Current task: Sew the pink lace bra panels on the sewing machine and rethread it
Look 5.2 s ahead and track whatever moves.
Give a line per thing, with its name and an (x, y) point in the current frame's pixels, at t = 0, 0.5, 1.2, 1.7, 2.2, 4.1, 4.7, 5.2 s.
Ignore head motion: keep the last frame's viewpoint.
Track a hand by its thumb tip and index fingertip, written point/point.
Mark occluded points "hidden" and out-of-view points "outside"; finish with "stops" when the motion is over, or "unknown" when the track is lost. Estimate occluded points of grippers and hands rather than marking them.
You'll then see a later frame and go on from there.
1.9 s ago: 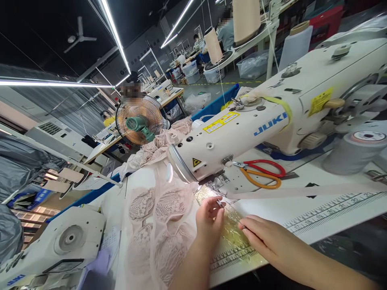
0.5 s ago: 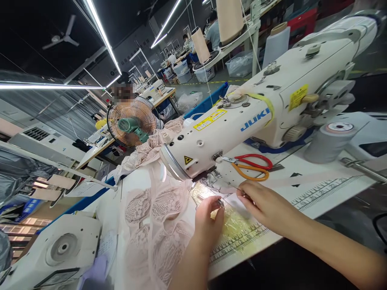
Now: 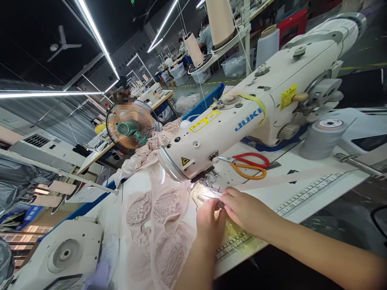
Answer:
wooden-handled awl: hidden (227, 209) (223, 202) (219, 197) hidden hidden hidden (241, 183)
left hand: (221, 210)/(223, 204) (216, 206)/(213, 198) (217, 206)/(213, 198) (216, 209)/(214, 199) (223, 209)/(218, 201) (227, 210)/(223, 208) (194, 217)/(197, 203) (188, 194)/(200, 173)
right hand: (230, 204)/(224, 207) (237, 213)/(239, 226) (233, 208)/(232, 221) (223, 208)/(225, 210) (227, 197)/(228, 205) unknown

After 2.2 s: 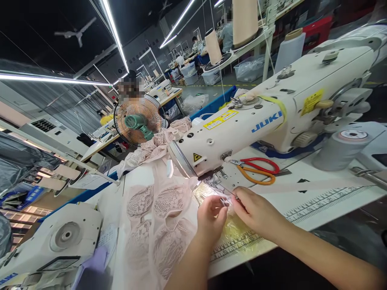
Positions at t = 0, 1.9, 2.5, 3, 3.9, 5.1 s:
length of pale thread: hidden hidden hidden (231, 106) (320, 7) (219, 92)
left hand: (228, 209)/(223, 201) (233, 209)/(228, 207) (201, 212)/(204, 199) (204, 186)/(215, 168) (250, 82)/(257, 69) (197, 103)/(201, 97)

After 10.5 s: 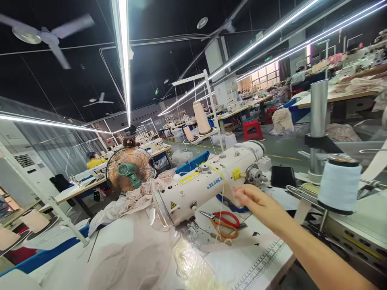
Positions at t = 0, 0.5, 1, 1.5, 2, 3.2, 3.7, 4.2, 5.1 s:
length of pale thread: (223, 213) (258, 202) (239, 265) (191, 238) (132, 243) (172, 218) (165, 233) (198, 228) (208, 175)
right hand: (234, 194)/(237, 202) (272, 199)/(262, 179) (248, 275)/(217, 263) (235, 203)/(253, 206) (199, 175)/(197, 179) unknown

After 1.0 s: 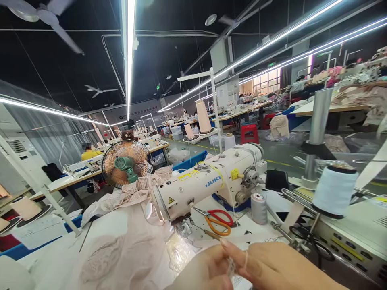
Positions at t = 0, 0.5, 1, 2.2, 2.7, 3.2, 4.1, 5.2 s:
length of pale thread: (237, 259) (190, 232) (130, 234) (172, 212) (165, 226) (197, 223) (207, 172) (200, 174)
left hand: (238, 288)/(249, 272) (189, 228)/(193, 242) (128, 221)/(135, 243) (176, 212)/(178, 211) (168, 228)/(167, 214) (191, 213)/(201, 210) (197, 184)/(198, 187) (196, 190)/(197, 195)
right hand: (244, 270)/(215, 257) (234, 201)/(252, 204) (199, 172)/(196, 176) unknown

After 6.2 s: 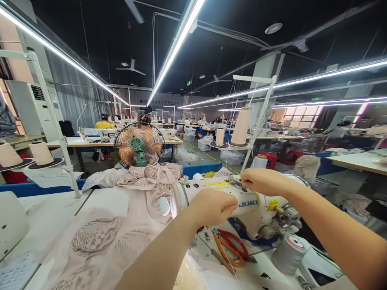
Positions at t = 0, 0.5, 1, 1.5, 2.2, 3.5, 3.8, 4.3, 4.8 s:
red and orange scissors: (229, 246) (229, 246) (229, 246) (229, 246) (229, 246) (229, 246) (229, 246) (227, 237) (292, 242)
length of pale thread: (239, 192) (241, 190) (238, 188) (234, 187) (241, 191) (234, 183) (238, 195) stops
left hand: (232, 208)/(233, 212) (233, 208)/(232, 213) (231, 207)/(231, 212) (231, 207)/(231, 212) (230, 207)/(231, 212) (230, 195)/(231, 201) stops
right hand: (244, 180)/(247, 186) (243, 178)/(248, 183) (238, 177)/(244, 180) (235, 175)/(238, 179) (244, 178)/(247, 185) (250, 174)/(237, 170) (290, 204)/(274, 195) (233, 247)/(232, 240) (291, 227)/(266, 240)

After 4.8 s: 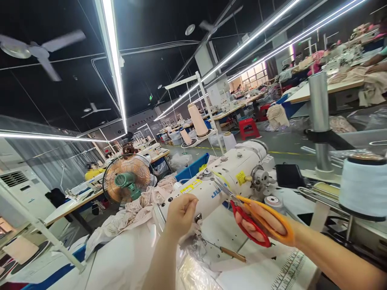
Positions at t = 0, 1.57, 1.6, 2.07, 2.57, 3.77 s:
red and orange scissors: (254, 214) outside outside outside outside outside
length of pale thread: (199, 197) hidden hidden outside outside outside
right hand: (247, 202)/(239, 223) outside outside outside outside outside

